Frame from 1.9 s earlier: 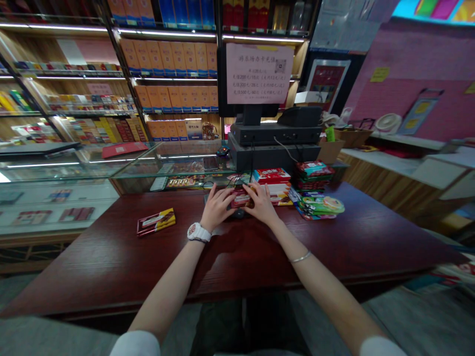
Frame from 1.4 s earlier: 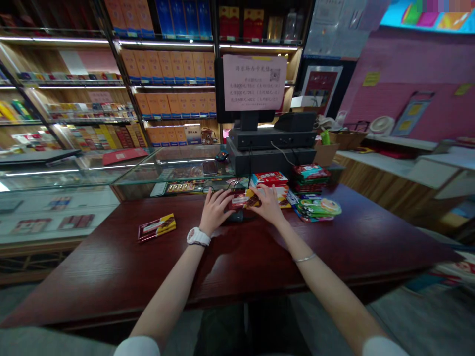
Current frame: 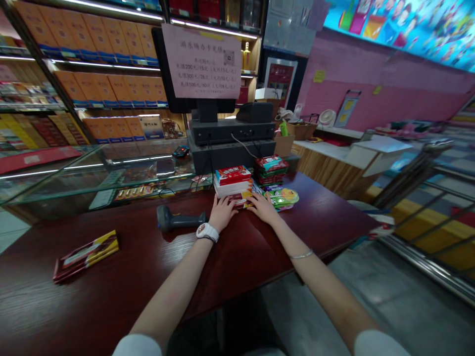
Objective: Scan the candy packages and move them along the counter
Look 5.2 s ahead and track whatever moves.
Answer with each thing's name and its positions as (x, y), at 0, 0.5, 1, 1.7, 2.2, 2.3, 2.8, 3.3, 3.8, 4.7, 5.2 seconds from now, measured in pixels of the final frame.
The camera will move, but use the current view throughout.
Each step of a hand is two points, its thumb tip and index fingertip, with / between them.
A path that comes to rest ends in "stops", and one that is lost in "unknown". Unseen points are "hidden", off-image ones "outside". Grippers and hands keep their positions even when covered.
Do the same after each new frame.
red and yellow candy package: (87, 254) (87, 254) (87, 254) (87, 254) (87, 254) (87, 254) (87, 254) (87, 254) (87, 254) (69, 253) (92, 222)
left hand: (236, 211)/(237, 202) (239, 212)/(242, 211) (238, 211)/(241, 206) (235, 212)/(239, 205) (233, 208)/(236, 194) (232, 206)/(234, 193) (187, 217)/(191, 201) (91, 260)/(100, 238) (79, 287)/(66, 269) (65, 276)/(58, 260) (78, 245)/(84, 239)
right hand: (249, 207)/(245, 199) (251, 204)/(246, 199) (251, 206)/(248, 202) (252, 207)/(247, 199) (245, 204)/(245, 190) (243, 204)/(243, 190) (200, 214)/(197, 194) (124, 254)/(112, 229) (108, 271)/(106, 248) (103, 265)/(96, 242) (124, 224)/(125, 223)

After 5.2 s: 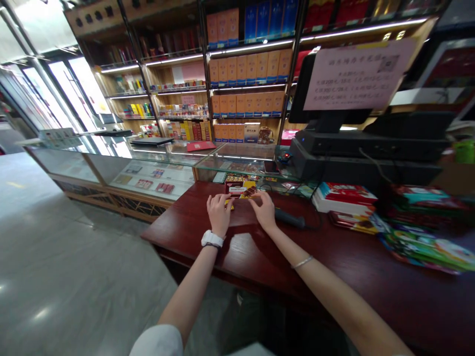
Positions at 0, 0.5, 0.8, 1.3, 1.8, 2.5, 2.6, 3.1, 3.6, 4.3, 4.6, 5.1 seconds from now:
red and yellow candy package: (240, 188) (278, 181) (299, 188) (293, 190) (292, 196) (292, 193) (292, 194) (293, 196) (294, 196) (292, 202) stops
left hand: (230, 198)/(231, 196) (264, 189)/(264, 189) (283, 191)/(281, 184) (278, 197)/(275, 179) (277, 201)/(278, 183) (279, 201)/(277, 183) (279, 201)/(277, 183) (279, 204)/(278, 184) (287, 204)/(290, 187) (286, 209)/(286, 207) (284, 206)/(284, 203) (278, 205)/(285, 196)
right hand: (251, 197)/(250, 197) (287, 192)/(287, 190) (307, 193)/(307, 194) (296, 201)/(303, 188) (298, 204)/(304, 185) (296, 204)/(315, 180) (296, 206)/(311, 182) (294, 207)/(303, 184) (295, 208)/(293, 188) (291, 209)/(288, 189) (299, 207)/(300, 187) (297, 207)/(298, 190)

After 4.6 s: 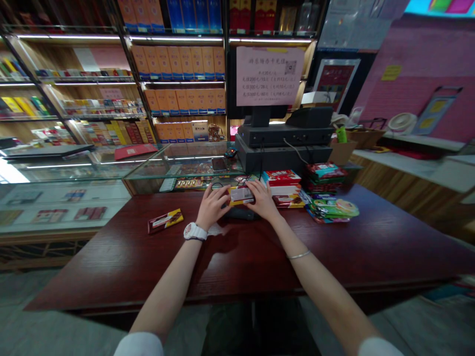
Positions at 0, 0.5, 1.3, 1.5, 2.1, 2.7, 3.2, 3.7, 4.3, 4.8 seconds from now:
red and yellow candy package: (238, 195) (237, 196) (233, 194) (233, 194) (216, 187) (213, 187) stops
black handheld barcode scanner: (237, 214) (237, 214) (237, 214) (237, 214) (237, 214) (229, 213) (231, 203) (238, 190) (237, 191) (230, 200)
left hand: (232, 205)/(231, 201) (227, 205)/(232, 194) (227, 204)/(231, 194) (227, 203)/(231, 194) (212, 197)/(214, 187) (211, 197)/(212, 188) (210, 198)/(212, 189) (210, 197)/(211, 189) (210, 197)/(210, 189) (210, 194)/(211, 185)
right hand: (246, 201)/(244, 182) (245, 201)/(242, 185) (246, 199)/(242, 183) (246, 200)/(241, 183) (230, 220)/(227, 197) (241, 221)/(229, 208) (234, 212)/(232, 193) (242, 198)/(240, 179) (241, 200)/(238, 182) (235, 210)/(228, 192)

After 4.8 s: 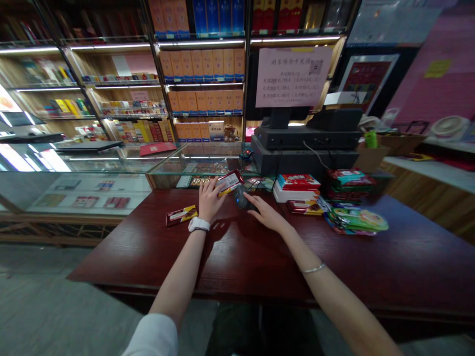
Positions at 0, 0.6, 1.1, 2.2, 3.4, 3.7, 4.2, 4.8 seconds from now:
red and yellow candy package: (228, 183) (236, 185) (239, 187) (252, 195) (252, 201) (252, 196) (253, 195) (261, 187)
black handheld barcode scanner: (244, 201) (242, 212) (242, 212) (250, 212) stops
left hand: (225, 193)/(226, 185) (232, 195)/(233, 187) (234, 198)/(236, 189) (241, 202)/(247, 196) (248, 207)/(249, 202) (243, 204)/(245, 197) (239, 202)/(243, 189) (249, 200)/(252, 188)
right hand: (248, 211)/(242, 193) (245, 221)/(238, 203) (245, 213)/(244, 201) (255, 208)/(258, 186) (253, 206)/(250, 187) (261, 201)/(260, 183) (263, 200)/(264, 184) (273, 198)/(269, 185)

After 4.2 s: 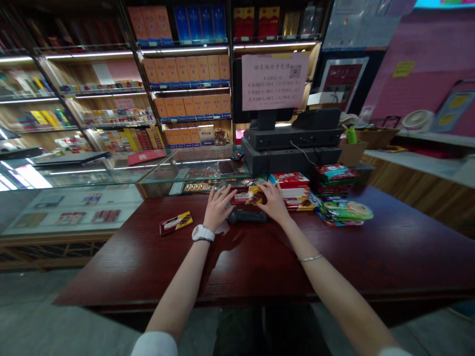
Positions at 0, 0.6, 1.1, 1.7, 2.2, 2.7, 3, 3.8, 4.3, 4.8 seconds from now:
red and yellow candy package: (246, 196) (253, 187) (287, 195) (296, 195) (294, 202) stops
left hand: (233, 205)/(236, 191) (242, 201)/(245, 189) (277, 205)/(280, 194) (289, 205)/(292, 197) (289, 210)/(296, 205) (291, 216)/(296, 207) (291, 216)/(295, 208) (291, 215)/(293, 208) (272, 212)/(274, 199) (217, 217)/(217, 206)
right hand: (256, 200)/(256, 185) (265, 197)/(261, 186) (299, 202)/(295, 192) (309, 205)/(303, 193) (308, 209)/(300, 202) (311, 210)/(302, 206) (311, 212)/(302, 206) (308, 212)/(301, 204) (285, 212)/(283, 197) (238, 218)/(235, 201)

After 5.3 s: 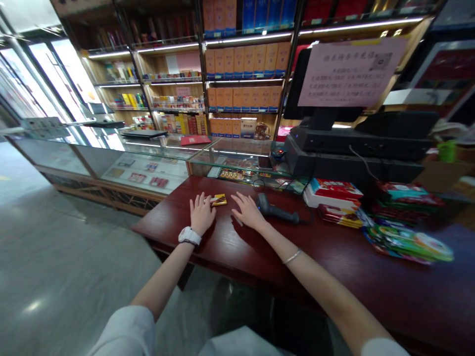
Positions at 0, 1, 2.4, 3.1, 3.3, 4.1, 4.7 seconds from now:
red and yellow candy package: (216, 200) (213, 201) (277, 179) (279, 186) (279, 191) (272, 191) (274, 192)
left hand: (213, 208)/(211, 197) (206, 210)/(206, 201) (264, 187)/(265, 179) (266, 193)/(268, 190) (268, 195)/(271, 191) (264, 194)/(269, 194) (261, 194)/(268, 194)
right hand: (234, 209)/(231, 196) (219, 213)/(220, 198) (288, 191)/(286, 185) (287, 196)/(296, 180) (286, 198)/(284, 188) (278, 199)/(269, 194) (277, 201)/(281, 184)

